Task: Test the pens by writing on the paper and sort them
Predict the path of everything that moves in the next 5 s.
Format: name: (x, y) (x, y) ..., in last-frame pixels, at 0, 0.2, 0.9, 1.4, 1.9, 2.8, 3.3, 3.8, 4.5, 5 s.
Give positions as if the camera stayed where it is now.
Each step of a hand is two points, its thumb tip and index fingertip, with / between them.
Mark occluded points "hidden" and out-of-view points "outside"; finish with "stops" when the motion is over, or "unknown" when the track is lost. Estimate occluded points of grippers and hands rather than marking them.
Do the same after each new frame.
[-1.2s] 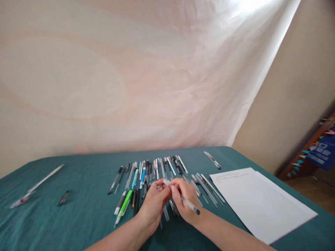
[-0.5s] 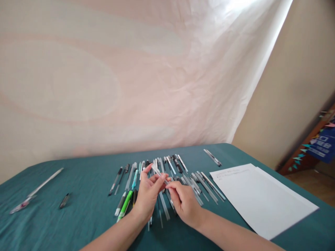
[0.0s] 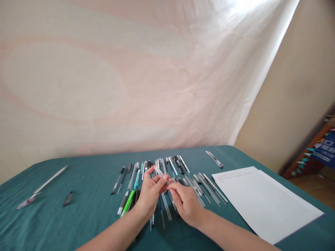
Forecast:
translucent gray pen with black end: (167, 181) (163, 176) (212, 156) (213, 158) (213, 159) (210, 158) stops
white and light blue pen: (215, 188) (215, 188) (215, 188) (215, 188) (215, 188) (215, 188) (216, 187) (214, 178) (187, 187) (189, 187)
thin pen refill with black ink: hidden hidden hidden hidden hidden hidden hidden hidden (195, 165) (208, 155)
left hand: (167, 177)/(157, 168) (163, 173)/(152, 165) (176, 196)/(183, 190) (180, 206)/(185, 201) (180, 206)/(186, 202) (176, 191)/(179, 185) (176, 191)/(179, 185) (177, 192)/(179, 183) (188, 205)/(189, 203) (189, 205)/(189, 204)
right hand: (172, 194)/(167, 191) (173, 186)/(169, 178) (216, 158)/(217, 161) (216, 162)/(218, 163) (216, 163)/(217, 163) (213, 179)/(211, 174) (213, 186)/(208, 177) (211, 175)/(207, 172) (191, 169)/(192, 170) (210, 151)/(210, 154)

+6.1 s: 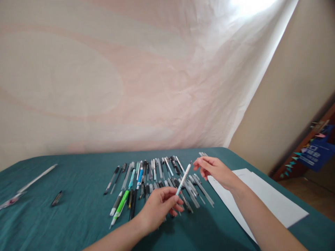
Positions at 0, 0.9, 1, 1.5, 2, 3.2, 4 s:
right hand: (198, 160)/(195, 166) (204, 184)/(204, 186) (206, 184)/(206, 185) (202, 159)/(198, 157) (195, 162)/(192, 160) (192, 165)/(185, 163) (192, 164)/(185, 164)

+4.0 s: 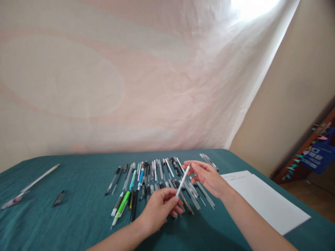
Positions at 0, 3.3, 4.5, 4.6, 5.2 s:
white and light blue pen: (182, 182) (180, 182) (236, 176) (240, 179) (240, 180)
left hand: (182, 197)/(183, 197) (180, 201)/(182, 201) (189, 229)/(197, 214) (189, 229)/(197, 213) (190, 230)/(194, 210)
right hand: (193, 165)/(186, 165) (202, 200)/(193, 190) (229, 175)/(225, 175) (228, 176)/(226, 178) (229, 179)/(231, 185)

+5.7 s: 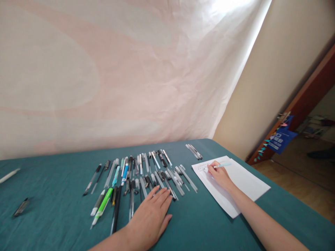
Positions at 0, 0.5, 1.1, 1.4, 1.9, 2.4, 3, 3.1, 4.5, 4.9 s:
white and light blue pen: (219, 166) (219, 166) (219, 167) (219, 167) (219, 167) (220, 166) (187, 169) (187, 169) (171, 203) (168, 200)
right hand: (209, 166)/(210, 171) (209, 166)/(211, 171) (209, 166)/(211, 171) (210, 167)/(211, 171) (210, 167)/(211, 171) (210, 165)/(210, 169) (183, 168)/(181, 164) (183, 168)/(181, 165) (165, 194)/(162, 193) (162, 194)/(160, 194)

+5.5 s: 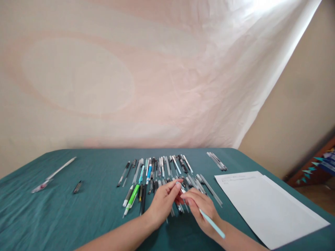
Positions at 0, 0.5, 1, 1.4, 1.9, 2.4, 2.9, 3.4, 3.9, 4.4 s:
white and light blue pen: (202, 212) (193, 190) (192, 171) (216, 159) stops
frosted gray pen barrel: (211, 190) (211, 190) (211, 190) (211, 190) (211, 190) (211, 190) (211, 190) (215, 184) (211, 176) (191, 182)
left hand: (181, 184)/(185, 179) (173, 174)/(175, 171) (171, 173)/(171, 166) (184, 204)/(190, 196) (184, 203)/(189, 201) (185, 202)/(190, 201) (185, 201)/(191, 201) (184, 199)/(190, 199) (185, 193)/(189, 191) (196, 176)/(192, 179)
right hand: (191, 202)/(182, 199) (193, 192)/(187, 187) (203, 176)/(201, 177) (221, 164)/(221, 168) (220, 167)/(221, 169) (219, 165)/(218, 165) (208, 184)/(208, 177) (214, 187)/(212, 183) (207, 178)/(210, 181) (190, 188)/(193, 192)

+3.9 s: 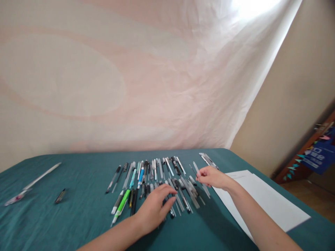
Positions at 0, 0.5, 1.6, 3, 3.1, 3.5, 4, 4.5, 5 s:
frosted gray pen barrel: (202, 178) (174, 185) (153, 162) (166, 169) (166, 170) (167, 171) stops
thin black-tipped pen refill: hidden hidden hidden (199, 195) (199, 195) (196, 175) (188, 173) (187, 173) hidden
left hand: (175, 198)/(179, 195) (186, 180)/(182, 182) (154, 156)/(154, 160) (164, 169)/(165, 168) (165, 169)/(166, 169) (166, 171)/(167, 168) stops
right hand: (199, 180)/(201, 183) (181, 191)/(184, 196) (183, 185)/(183, 189) (197, 184)/(196, 184) (198, 185)/(196, 185) (196, 178)/(194, 177) (190, 175)/(189, 174) (190, 175)/(189, 174) (188, 173)/(187, 173)

